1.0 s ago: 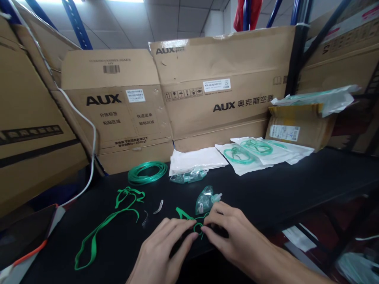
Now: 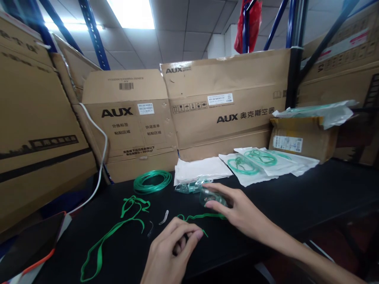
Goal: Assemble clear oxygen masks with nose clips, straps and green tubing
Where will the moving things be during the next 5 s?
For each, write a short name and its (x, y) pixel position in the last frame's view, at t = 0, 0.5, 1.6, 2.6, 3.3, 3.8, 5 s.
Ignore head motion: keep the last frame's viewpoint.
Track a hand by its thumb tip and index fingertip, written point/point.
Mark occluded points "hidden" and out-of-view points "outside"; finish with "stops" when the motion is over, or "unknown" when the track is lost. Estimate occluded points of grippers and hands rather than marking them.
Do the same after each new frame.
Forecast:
clear oxygen mask: (212, 198) (215, 219) (213, 225) (220, 250) (204, 223) (204, 226) (207, 233)
green elastic strap: (200, 217) (194, 219) (197, 223) (203, 223) (195, 238) (197, 242) (205, 235)
left hand: (198, 233)/(202, 238) (197, 233)/(202, 229) (205, 241)/(209, 240) (208, 241)/(212, 236) (207, 242)/(209, 224) (206, 240)/(210, 227) (205, 242)/(207, 228)
right hand: (206, 204)/(201, 190) (211, 219)/(202, 209) (209, 222)/(203, 213) (214, 230)/(214, 239) (214, 233)/(207, 241) (217, 233)/(208, 240) (220, 226)/(215, 235)

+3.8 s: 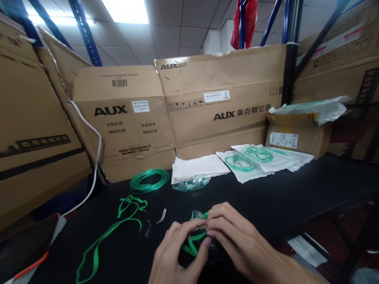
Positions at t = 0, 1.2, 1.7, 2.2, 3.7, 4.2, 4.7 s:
clear oxygen mask: (201, 223) (203, 230) (205, 230) (208, 234) (200, 251) (193, 265) hidden
green elastic strap: (193, 240) (202, 232) (204, 237) (212, 247) (195, 220) hidden hidden
left hand: (203, 237)/(206, 224) (201, 239)/(204, 225) (201, 240)/(203, 226) (203, 246)/(210, 223) unknown
right hand: (213, 230)/(204, 237) (216, 222)/(211, 232) (221, 212)/(215, 213) (210, 244)/(204, 220) (211, 264)/(203, 251) (207, 263)/(196, 274) outside/(176, 279)

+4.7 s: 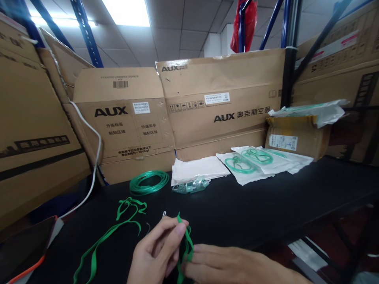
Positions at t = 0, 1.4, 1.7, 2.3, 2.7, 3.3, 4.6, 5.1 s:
clear oxygen mask: hidden (207, 215) (206, 218) (214, 238) (217, 246) (214, 241) (210, 227) (211, 225)
green elastic strap: hidden (203, 236) (204, 239) (196, 219) (198, 219) (195, 226) (199, 227) (195, 224)
right hand: outside/(177, 283) (212, 222)/(208, 209) (212, 227)/(206, 211) (213, 221)/(203, 225) (208, 238)/(207, 242) (211, 238)/(206, 243) (219, 224)/(220, 229) (211, 233)/(210, 237)

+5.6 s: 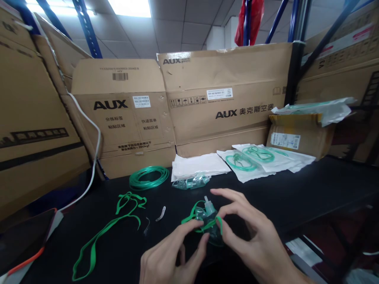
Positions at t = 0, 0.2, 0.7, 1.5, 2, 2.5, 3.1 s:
clear oxygen mask: (210, 222) (209, 222) (209, 215) (229, 216) stops
green elastic strap: (199, 221) (188, 228) (187, 223) (202, 227) (202, 222) (201, 219) (203, 219)
left hand: (201, 236)/(202, 225) (201, 236)/(200, 227) (200, 235)/(195, 222) (173, 232)/(178, 229) (166, 216)/(174, 209) (138, 172)/(134, 167) (137, 167)/(133, 163)
right hand: (221, 219)/(219, 225) (226, 222)/(224, 227) (207, 222)/(207, 212) (227, 223)/(220, 209) (225, 221)/(219, 202) stops

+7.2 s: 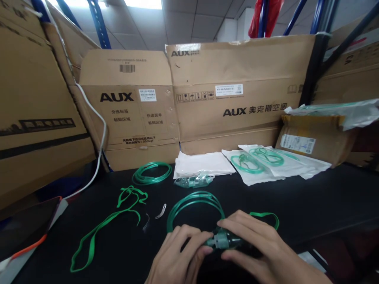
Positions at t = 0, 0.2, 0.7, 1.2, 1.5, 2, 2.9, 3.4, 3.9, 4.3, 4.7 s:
left hand: (202, 246)/(211, 235) (202, 244)/(207, 240) (198, 242)/(209, 243) (200, 242)/(209, 247) (201, 241)/(209, 247) (201, 235)/(212, 235) (199, 243)/(212, 244) (199, 241)/(212, 247) (204, 240)/(212, 242) (200, 240)/(211, 247) (203, 238)/(209, 245)
right hand: (227, 255)/(218, 228) (226, 252)/(218, 226) (224, 258)/(218, 229) (224, 259)/(218, 233) (222, 261)/(217, 235) (220, 245)/(218, 235) (221, 253)/(218, 239) (220, 257)/(218, 241) (221, 250)/(218, 236) (222, 252)/(220, 249) (220, 250)/(216, 235)

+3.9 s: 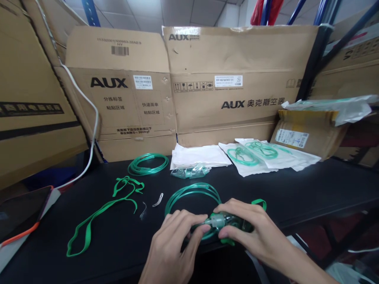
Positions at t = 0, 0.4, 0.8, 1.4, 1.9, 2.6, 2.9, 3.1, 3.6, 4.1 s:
right hand: (216, 234)/(213, 222) (217, 235)/(215, 233) (215, 234)/(211, 220) (216, 240)/(212, 223) (216, 233)/(213, 222) (214, 238)/(214, 226) (214, 239)/(214, 225) (215, 240)/(215, 226) (215, 236)/(213, 220) (216, 238)/(212, 218)

